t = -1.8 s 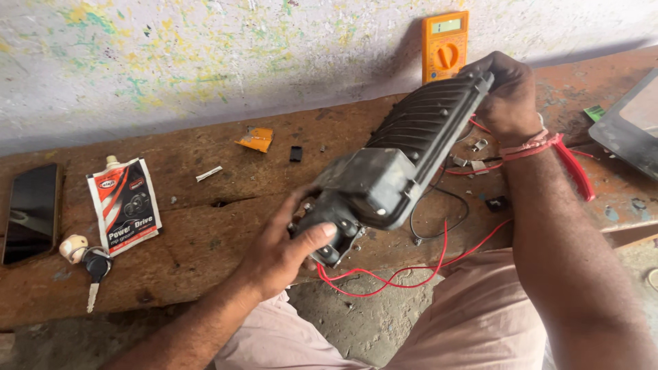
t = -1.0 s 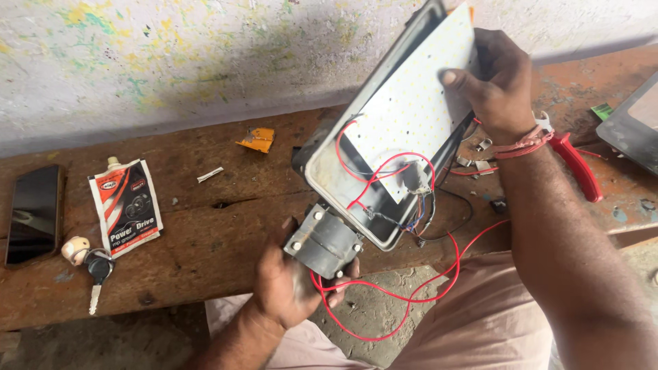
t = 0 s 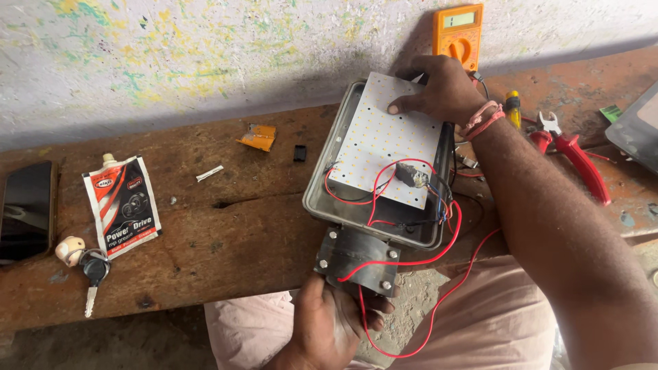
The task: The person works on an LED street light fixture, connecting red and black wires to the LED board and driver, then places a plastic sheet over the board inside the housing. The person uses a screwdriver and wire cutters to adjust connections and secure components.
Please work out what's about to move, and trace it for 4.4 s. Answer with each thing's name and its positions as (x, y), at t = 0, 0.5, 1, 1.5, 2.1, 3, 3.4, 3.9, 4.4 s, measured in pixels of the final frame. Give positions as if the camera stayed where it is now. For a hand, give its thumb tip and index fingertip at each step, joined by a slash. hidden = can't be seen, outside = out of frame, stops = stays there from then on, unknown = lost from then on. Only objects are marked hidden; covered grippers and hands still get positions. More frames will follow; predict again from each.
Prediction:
grey street light housing: (378, 185) (386, 192) (388, 197) stops
white LED board: (389, 139) (380, 150) (381, 144) stops
small grey LED driver: (411, 176) (411, 176) (411, 176) (411, 176) (404, 180) (393, 173) (404, 179) stops
long red wire: (432, 262) (432, 262) (432, 262) (432, 262) (430, 256) (424, 262) (421, 259) (423, 257) (414, 265)
left hand: (323, 259)/(380, 263) (345, 282)/(355, 273) (369, 180)/(368, 158) (377, 173)/(379, 158) (390, 178)/(392, 153) (371, 160)/(374, 158) (384, 191)/(386, 187) stops
right hand: (392, 111)/(401, 77) (376, 122)/(377, 88) (425, 92)/(435, 83) (438, 142)/(434, 140) (430, 181)/(427, 158) (477, 220)/(489, 207) (407, 320)/(415, 316) (388, 320)/(421, 289) (404, 285)/(437, 252)

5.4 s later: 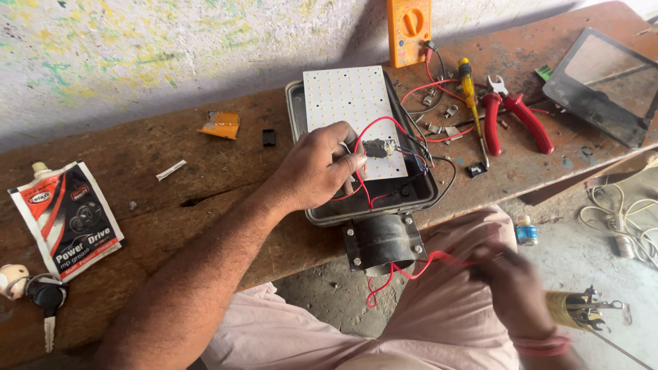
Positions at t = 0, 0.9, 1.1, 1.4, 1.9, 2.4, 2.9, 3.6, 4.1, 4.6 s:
grey street light housing: (367, 173) (359, 150) (350, 146) (350, 140) stops
small grey LED driver: (379, 148) (360, 119) (352, 110) (353, 110) (354, 111) (354, 112) (353, 111) (347, 119) stops
long red wire: (437, 257) (408, 238) (408, 238) (402, 234) (404, 235) (407, 238) (396, 246) (403, 248) (403, 248) (388, 255)
left hand: (362, 158)/(356, 157) (353, 141)/(345, 137) (352, 143)/(343, 136) (351, 142)/(343, 139) (353, 143)/(343, 140) (349, 139)/(341, 139) (350, 141)/(343, 138) (346, 147)/(338, 146) stops
right hand: (474, 256)/(468, 258) (421, 221)/(422, 140) (422, 200)/(421, 127) (418, 226)/(430, 205) (420, 235)/(430, 235) (426, 228)/(436, 221) (409, 217)/(416, 214) (427, 208)/(432, 204) (461, 215)/(461, 209) (399, 223)/(405, 216)

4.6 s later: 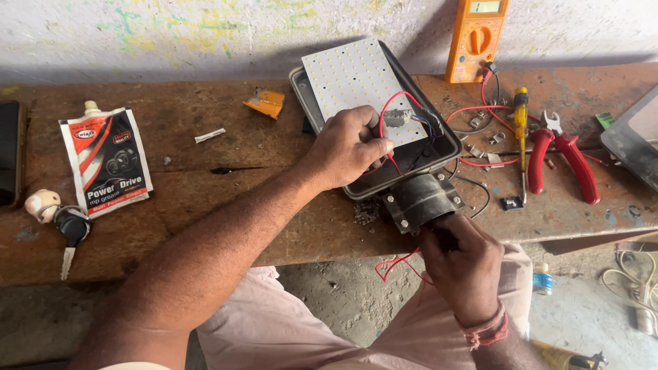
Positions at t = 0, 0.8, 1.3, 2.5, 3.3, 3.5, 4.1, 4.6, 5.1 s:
grey street light housing: (391, 144) (391, 144) (391, 144) (391, 144) (391, 144) (391, 144) (394, 152) (400, 165) (397, 160)
white LED board: (362, 95) (362, 95) (362, 95) (362, 95) (362, 95) (362, 95) (375, 107) stops
small grey LED driver: (398, 117) (403, 119) (407, 118) (411, 111) (411, 111) (411, 111) (411, 111) (411, 111) (413, 120)
long red wire: (409, 259) (436, 269) (430, 264) (446, 269) (452, 251) (438, 247) stops
left hand: (388, 143)/(382, 140) (395, 151)/(386, 148) (398, 150)/(385, 144) (398, 162)/(396, 156) (399, 152)/(395, 148) (352, 76)/(344, 73) (314, 72)/(312, 52) (318, 82)/(323, 57) (319, 87)/(322, 65)
right hand: (427, 230)/(434, 224) (460, 270)/(462, 263) (440, 249)/(445, 232) (433, 234)/(436, 229) (479, 239)/(473, 233) (500, 137)/(493, 132) (441, 106)/(439, 97) (445, 112)/(448, 106) (435, 132)/(441, 123)

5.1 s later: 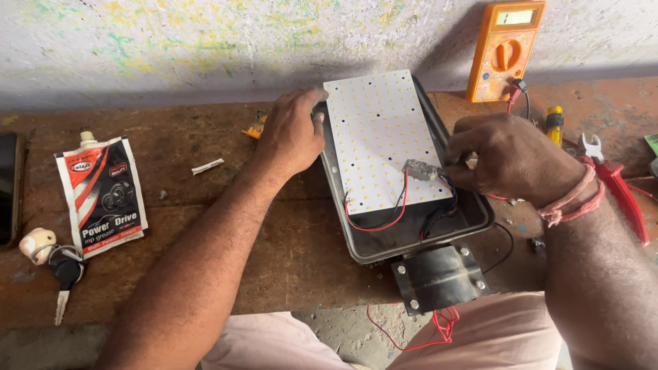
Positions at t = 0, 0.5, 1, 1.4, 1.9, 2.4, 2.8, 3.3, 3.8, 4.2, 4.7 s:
white LED board: (386, 142) (387, 142) (384, 143) (379, 143) (373, 119) stops
yellow screwdriver: (554, 128) (554, 128) (554, 128) (542, 158) (577, 85) (501, 83) (509, 76) (501, 82) (504, 83) (498, 82) (526, 78)
left hand: (319, 117)/(323, 94) (321, 117)/(324, 96) (320, 117)/(323, 95) (328, 116)/(326, 93) (431, 137)/(432, 96) (460, 150)/(455, 138) (462, 151)/(457, 138) (459, 151)/(464, 135) (461, 152)/(456, 140) stops
right hand: (449, 173)/(456, 163) (450, 175)/(456, 167) (537, 97)/(551, 92) (524, 138)/(560, 117) (598, 77)/(619, 52) (486, 66)/(526, 9) (485, 71)/outside (502, 45)/(516, 3) (547, 31)/(517, 20) (552, 29)/(501, 38) (553, 44)/(529, 43)

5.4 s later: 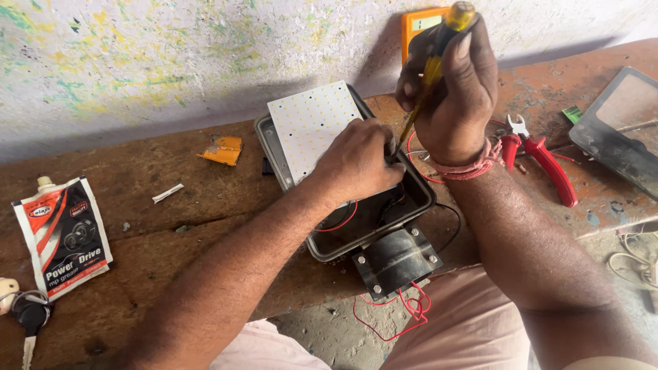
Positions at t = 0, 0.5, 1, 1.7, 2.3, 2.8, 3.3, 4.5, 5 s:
grey street light housing: (357, 198) (357, 198) (357, 198) (357, 198) (362, 191) (364, 197) (365, 195) (360, 191) (351, 179)
white LED board: (321, 128) (321, 128) (321, 128) (321, 128) (334, 152) (331, 153) (336, 160) (343, 166) (336, 153)
small grey LED driver: (366, 170) (366, 170) (366, 170) (366, 170) (366, 170) (366, 172) (369, 176) (355, 201) (355, 201)
yellow screwdriver: (432, 74) (483, 61) (476, 58) (467, 86) (498, 116) stops
left hand: (397, 171)/(384, 157) (390, 162)/(384, 152) (414, 134)/(403, 128) (421, 101)/(422, 100) (282, 115)/(273, 93) (279, 120)/(273, 100) (276, 114)/(274, 115) (277, 142)/(250, 130) (285, 123)/(272, 117)
right hand: (476, 37)/(438, 47) (545, 15)/(479, 40) (465, 66)/(477, 55) (472, 88)/(477, 83) (383, 148)/(376, 116) (386, 209)/(333, 148) (389, 209)/(350, 164) (386, 140)/(391, 140) (390, 136)/(390, 134)

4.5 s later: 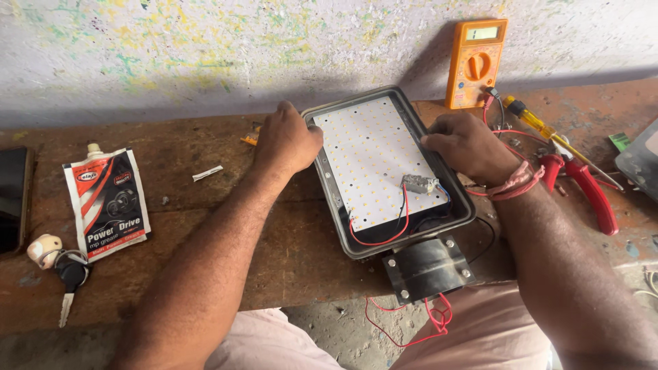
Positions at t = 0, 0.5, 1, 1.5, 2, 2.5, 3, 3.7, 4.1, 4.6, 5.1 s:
grey street light housing: (393, 189) (387, 176) (398, 173) (397, 188) (406, 196) (400, 195) stops
white LED board: (378, 162) (374, 149) (391, 144) (387, 162) (393, 169) (392, 168) (393, 163) (400, 158) (404, 156) (396, 159) (404, 157)
small grey LED driver: (419, 184) (419, 184) (419, 184) (419, 184) (419, 184) (432, 217) (458, 241) (445, 235) (441, 224) (486, 247) (501, 238)
left hand: (316, 131)/(290, 117) (329, 113)/(314, 106) (332, 107)/(337, 104) (339, 124)/(316, 124) (349, 130)/(328, 109) (386, 211)/(388, 177) (388, 233)/(399, 186) (406, 209)/(410, 183) (413, 205)/(412, 179) (406, 220)/(416, 191) (441, 226)/(445, 199)
right hand: (425, 141)/(430, 141) (433, 137)/(431, 135) (455, 128)/(430, 116) (428, 145)/(430, 147) (445, 167)/(447, 143) (439, 216)/(440, 191) (461, 237)/(461, 210) (457, 231)/(454, 207) (435, 221)/(433, 209) (463, 235)/(478, 217) (470, 231)/(496, 205)

